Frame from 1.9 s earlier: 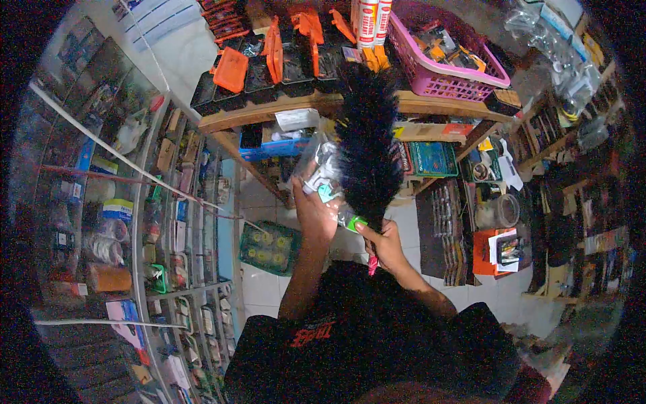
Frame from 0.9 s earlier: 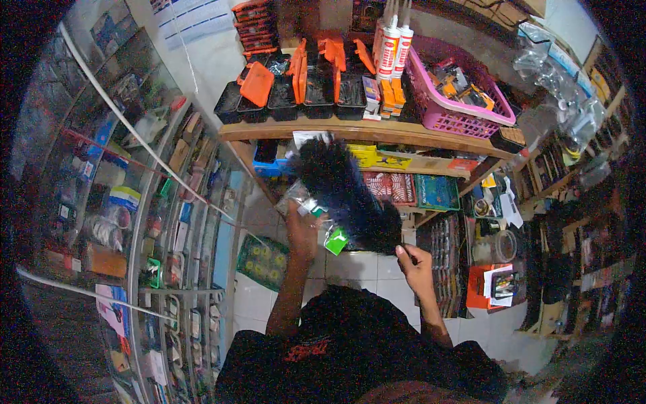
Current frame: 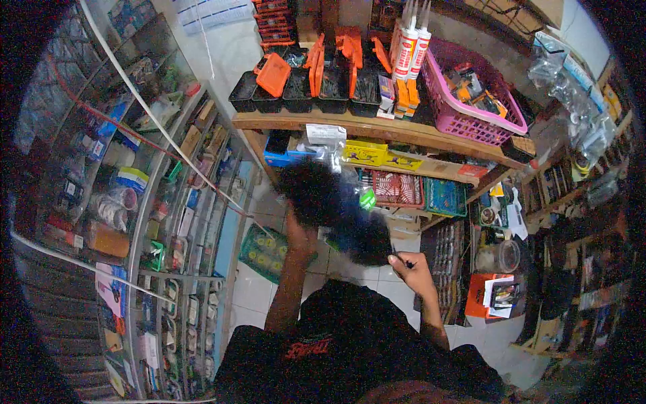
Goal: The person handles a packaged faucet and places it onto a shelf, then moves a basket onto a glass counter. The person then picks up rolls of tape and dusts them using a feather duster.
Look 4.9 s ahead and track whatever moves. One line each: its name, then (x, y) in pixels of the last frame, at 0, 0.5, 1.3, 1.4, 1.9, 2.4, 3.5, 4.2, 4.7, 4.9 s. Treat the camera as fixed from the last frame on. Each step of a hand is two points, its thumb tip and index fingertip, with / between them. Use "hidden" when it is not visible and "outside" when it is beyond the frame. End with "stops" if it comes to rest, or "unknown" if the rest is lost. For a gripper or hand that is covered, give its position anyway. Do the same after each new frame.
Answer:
white faucet in clear bag with green header: (341, 182) (333, 179) (345, 209) (345, 212) (357, 222) (351, 220) (369, 226) (371, 239) (363, 231) (354, 229)
black feather duster with pink handle: (335, 210) (331, 228) (392, 228) (385, 232) (398, 218) (404, 203) (425, 179) (398, 224) (391, 230) (385, 230)
left hand: (289, 197)/(306, 184) (283, 193)/(306, 176) (306, 218)/(333, 198) (311, 220)/(337, 201) (319, 229)/(343, 207) (305, 229)/(328, 207) (339, 209)/(353, 204) (346, 216)/(369, 214) (338, 208)/(358, 203) (331, 206)/(349, 200)
right hand: (392, 256)/(397, 268) (392, 264)/(398, 276) (425, 276)/(429, 290) (425, 276)/(429, 289) (434, 265)/(435, 275) (428, 251)/(428, 259) (404, 247)/(408, 250) (430, 275)/(427, 282) (420, 277)/(420, 288) (422, 273)/(422, 283)

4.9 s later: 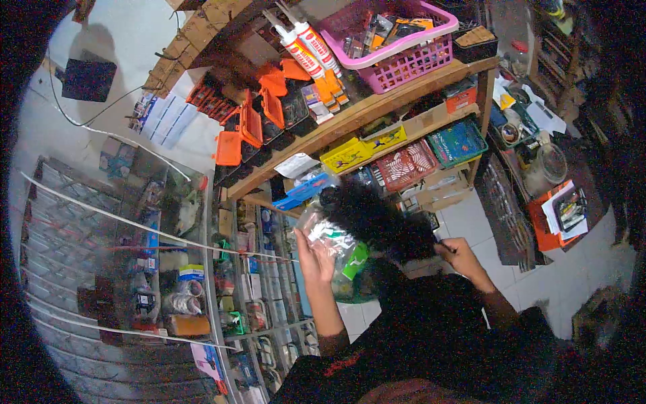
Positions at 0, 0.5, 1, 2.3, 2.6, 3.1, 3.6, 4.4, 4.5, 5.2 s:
white faucet in clear bag with green header: (331, 237) (327, 237) (321, 234) (325, 235) (335, 222) (365, 227) (349, 231) (328, 237) (325, 245) (313, 240)
black feather duster with pink handle: (378, 220) (368, 216) (375, 223) (354, 223) (404, 153) (401, 134) (320, 236) (356, 217) (352, 229) (350, 221)
left hand: (295, 230)/(315, 215) (290, 238)/(311, 222) (288, 238)/(305, 222) (289, 240)/(301, 224) (292, 241)/(302, 219) (313, 242)/(332, 220) (342, 253)/(355, 236) (316, 241)/(325, 237) (310, 240)/(321, 233) (286, 249)/(308, 232)
right hand: (437, 243)/(447, 253) (424, 249)/(430, 256) (425, 251)/(432, 259) (416, 249)/(418, 254) (417, 230)/(419, 225) (388, 251)/(392, 224) (390, 249)/(387, 230) (420, 256)/(418, 251) (421, 258)/(418, 252) (414, 263)/(414, 258)

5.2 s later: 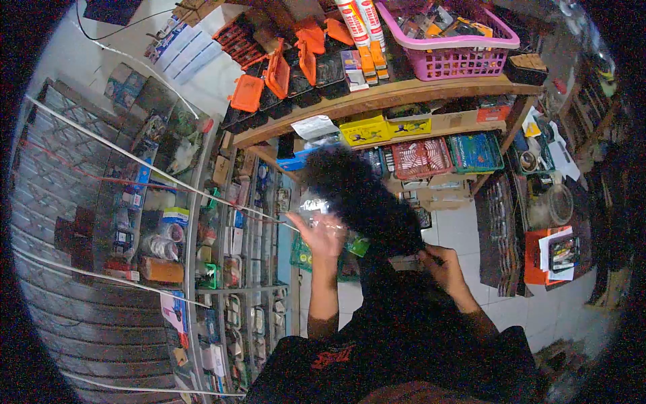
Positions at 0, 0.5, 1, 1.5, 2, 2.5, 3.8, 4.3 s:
white faucet in clear bag with green header: (321, 210) (336, 178) (332, 175) (328, 182) (328, 211) (301, 213) (324, 215) (321, 212)
black feather duster with pink handle: (363, 200) (351, 223) (352, 218) (344, 226) (331, 250) (334, 251) (371, 207) (371, 205)
left hand: (289, 214)/(319, 201) (282, 211)/(310, 183) (278, 214)/(308, 189) (280, 223)/(306, 198) (304, 247)/(331, 234) (264, 248)/(289, 221) (286, 221)/(319, 197) (279, 221)/(312, 195)
right hand: (418, 260)/(418, 254) (421, 258)/(419, 251) (418, 260)/(415, 255) (407, 271)/(405, 267) (389, 279)/(388, 278) (404, 264)/(405, 262) (418, 247)/(422, 261) (422, 249)/(423, 257)

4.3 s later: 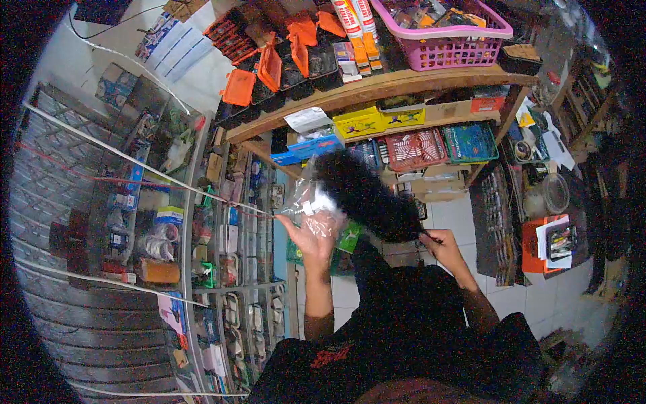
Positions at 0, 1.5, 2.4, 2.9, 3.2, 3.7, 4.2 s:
white faucet in clear bag with green header: (317, 204) (326, 183) (330, 189) (336, 186) (336, 189) (331, 191) (320, 197)
black feather duster with pink handle: (367, 196) (341, 222) (346, 264) (356, 266) (434, 20) (423, 8) (399, 12)
left hand: (274, 214)/(307, 186) (283, 211)/(303, 188) (281, 206)/(308, 180) (288, 202)/(320, 176) (288, 204)/(319, 177) (285, 208)/(314, 183) (280, 210)/(304, 186)
right hand: (420, 239)/(421, 247) (408, 243)/(405, 239) (408, 271)/(401, 263) (435, 235)/(426, 225) (480, 97)/(476, 72) (454, 28)/(447, 9) (460, 14)/(467, 2)

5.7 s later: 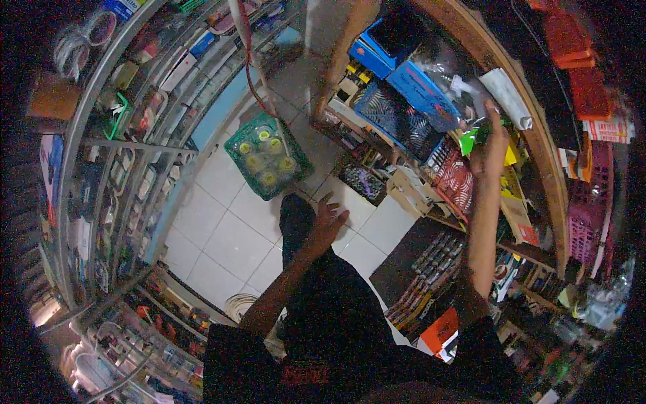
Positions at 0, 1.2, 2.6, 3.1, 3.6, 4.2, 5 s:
white faucet in clear bag with green header: (460, 99) (450, 77) (442, 64) (440, 67) (444, 85) stops
left hand: (348, 216)/(331, 195) (315, 217)/(303, 203) (316, 220)/(309, 212) (316, 223)/(308, 216) (305, 218)/(301, 212) (305, 199)/(303, 195) (284, 202)/(277, 198)
right hand: (489, 106)/(484, 98) (470, 80)/(478, 74) (449, 86)/(460, 96) (448, 74)/(450, 67) (392, 167)/(411, 135) (376, 267)/(382, 258) (372, 269)/(372, 263)

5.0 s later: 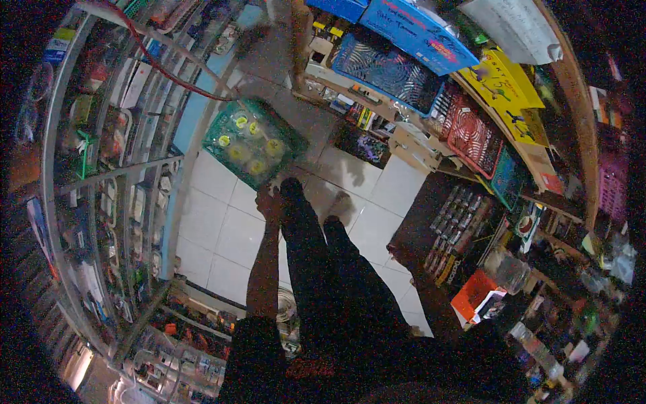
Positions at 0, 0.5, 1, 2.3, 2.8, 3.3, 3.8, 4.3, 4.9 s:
empty green plastic basket: (508, 179) (508, 179) (508, 179) (431, 248) (298, 226) (118, 121) hidden hidden hidden
left hand: (279, 188)/(270, 185) (283, 225)/(279, 217) (261, 264)/(259, 260) (327, 244)/(328, 226) (245, 225)/(250, 215) (100, 178)/(110, 163) unknown
right hand: (389, 244)/(387, 237) (403, 252)/(398, 245) (411, 269)/(403, 265) (413, 274)/(408, 272) (353, 229)/(348, 226) (329, 215)/(324, 211) (373, 255)/(369, 250) (359, 284)/(356, 278) (355, 285)/(354, 280)

